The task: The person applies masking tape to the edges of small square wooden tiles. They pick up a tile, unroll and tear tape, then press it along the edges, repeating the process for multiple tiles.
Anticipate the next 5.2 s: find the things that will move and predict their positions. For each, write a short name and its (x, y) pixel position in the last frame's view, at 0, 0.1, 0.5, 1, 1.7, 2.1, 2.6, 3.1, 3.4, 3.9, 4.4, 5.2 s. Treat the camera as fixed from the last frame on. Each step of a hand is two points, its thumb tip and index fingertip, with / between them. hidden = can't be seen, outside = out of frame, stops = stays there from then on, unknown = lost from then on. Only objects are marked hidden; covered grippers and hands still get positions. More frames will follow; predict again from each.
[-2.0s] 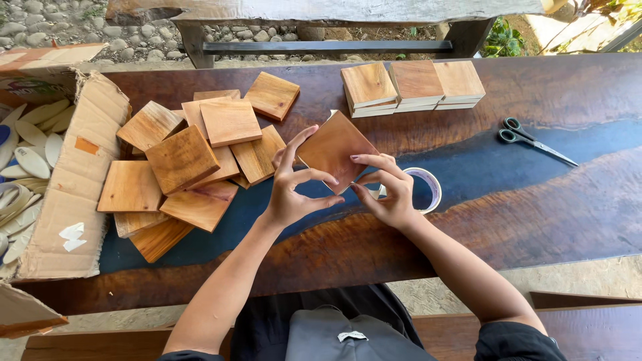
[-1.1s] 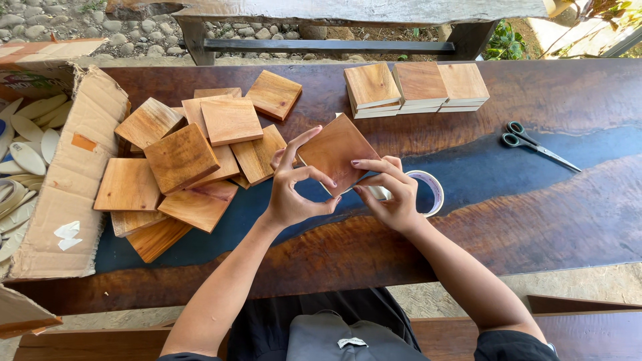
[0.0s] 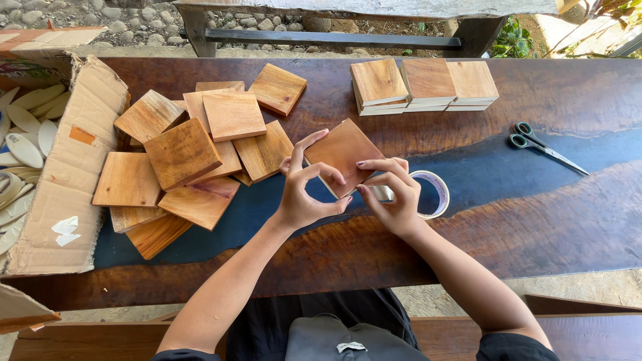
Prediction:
reddish square wooden tile: (344, 157) (344, 158) (342, 159) (330, 156) (317, 153) (322, 152) (319, 148) (310, 139) (311, 141) (333, 161) (327, 159) (339, 162)
roll of masking tape: (426, 195) (426, 195) (426, 195) (426, 195) (431, 181) (425, 185) (446, 184) (474, 166) (501, 161) (495, 176) (492, 173) (560, 126)
left hand: (350, 197)/(341, 186) (350, 195)/(341, 184) (349, 194)/(339, 185) (333, 189)/(325, 181) (321, 186)/(317, 169) (326, 190)/(322, 154) (320, 182)/(309, 151) (317, 177)/(304, 153) (317, 180)/(305, 155) (335, 196)/(328, 156) (331, 195)/(321, 158) (339, 195)/(334, 175)
right hand: (358, 183)/(364, 188) (357, 182)/(364, 187) (354, 182)/(364, 188) (356, 178)/(375, 183) (368, 191)/(374, 171) (419, 214)/(406, 174) (445, 169)/(447, 174) (509, 148)/(490, 168) (532, 160)/(505, 171) (525, 155)/(512, 172) (492, 162)/(490, 157) (561, 134)/(556, 146)

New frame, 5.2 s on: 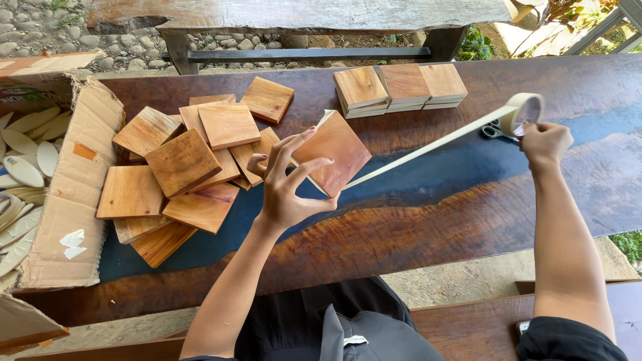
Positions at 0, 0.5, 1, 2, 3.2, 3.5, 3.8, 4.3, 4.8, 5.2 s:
reddish square wooden tile: (332, 153) (324, 155) (316, 159) (311, 152) (310, 154) (310, 154) (311, 154) stops
roll of masking tape: (522, 115) (566, 110) (517, 143) stops
left hand: (335, 185)/(330, 165) (331, 191)/(319, 161) (316, 190)/(302, 138) (316, 184)/(303, 151) (308, 187)/(297, 150) (308, 187)/(297, 150) (310, 188)/(299, 151) (310, 188)/(299, 151) (312, 188)/(303, 153) (313, 188)/(305, 154)
right hand: (524, 122)/(521, 133) (556, 142)/(562, 139) (482, 120)/(483, 138) (331, 176)/(338, 172) (350, 164)/(352, 171) (349, 164)/(352, 171) (349, 164)/(353, 171) (349, 163)/(353, 171) (349, 162)/(351, 166) (345, 165)/(346, 165)

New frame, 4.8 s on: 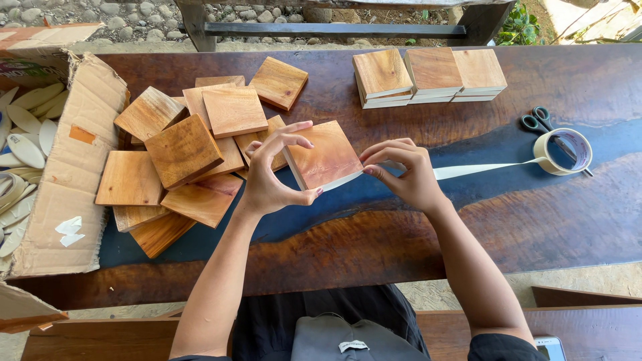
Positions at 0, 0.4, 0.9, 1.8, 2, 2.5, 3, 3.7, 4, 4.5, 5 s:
reddish square wooden tile: (323, 156) (321, 159) (323, 156) (329, 155) (329, 154) (330, 155) (328, 156) (345, 136) (347, 134) (349, 133) (353, 130)
left hand: (319, 191)/(311, 152) (321, 191)/(314, 153) (325, 192)/(317, 153) (337, 187)/(322, 150) (334, 187)/(317, 147) (333, 188)/(316, 148) (329, 188)/(313, 147) (333, 166)/(311, 152) (331, 161)/(317, 154) (326, 157)/(320, 158) (322, 155)/(320, 144)
right hand: (363, 165)/(364, 169) (358, 168)/(359, 169) (360, 167)/(362, 167) (349, 174)/(365, 163) (358, 167)/(369, 158) (362, 167)/(370, 159) (369, 161)/(370, 160) (356, 175)/(369, 145) (357, 169)/(370, 143) (357, 169)/(370, 147) (360, 164)/(375, 144)

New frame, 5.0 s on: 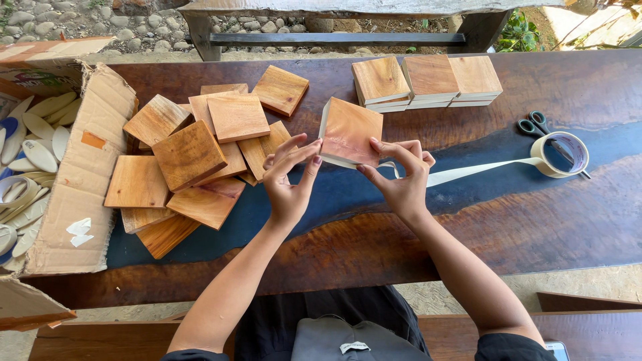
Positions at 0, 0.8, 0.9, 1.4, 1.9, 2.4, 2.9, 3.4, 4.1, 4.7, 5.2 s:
reddish square wooden tile: (351, 133) (351, 136) (351, 137) (351, 136) (349, 139) (350, 139) (350, 140) (346, 141) (332, 148) (312, 135) (314, 140)
left hand: (321, 157)/(319, 146) (321, 159)/(319, 157) (321, 160)/(319, 158) (328, 167)/(321, 162) (317, 163)/(317, 161) (318, 163)/(317, 161) (321, 166)/(318, 165) (329, 168)/(316, 168) (345, 172)/(325, 145) (310, 150)/(301, 139) (312, 152)/(302, 142)
right hand: (358, 165)/(372, 146) (358, 170)/(373, 146) (359, 171)/(372, 147) (359, 170)/(373, 144) (358, 171)/(372, 144) (360, 171)/(373, 144) (358, 171)/(371, 146) (354, 174)/(368, 148) (340, 180)/(352, 155) (345, 176)/(346, 164) (344, 175)/(351, 175)

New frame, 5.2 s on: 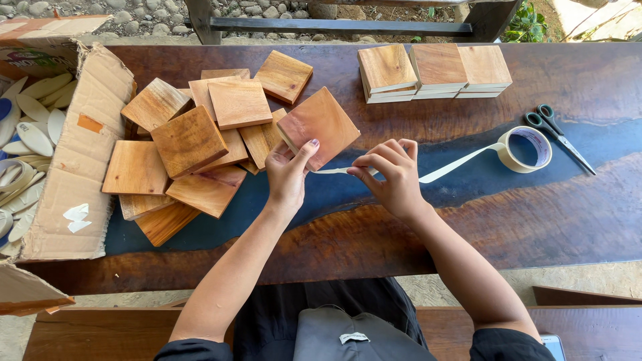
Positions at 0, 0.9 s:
reddish square wooden tile: (318, 128) (328, 138)
left hand: (316, 141)/(306, 131) (321, 145)/(316, 141)
right hand: (349, 165)/(356, 166) (363, 151)/(371, 152)

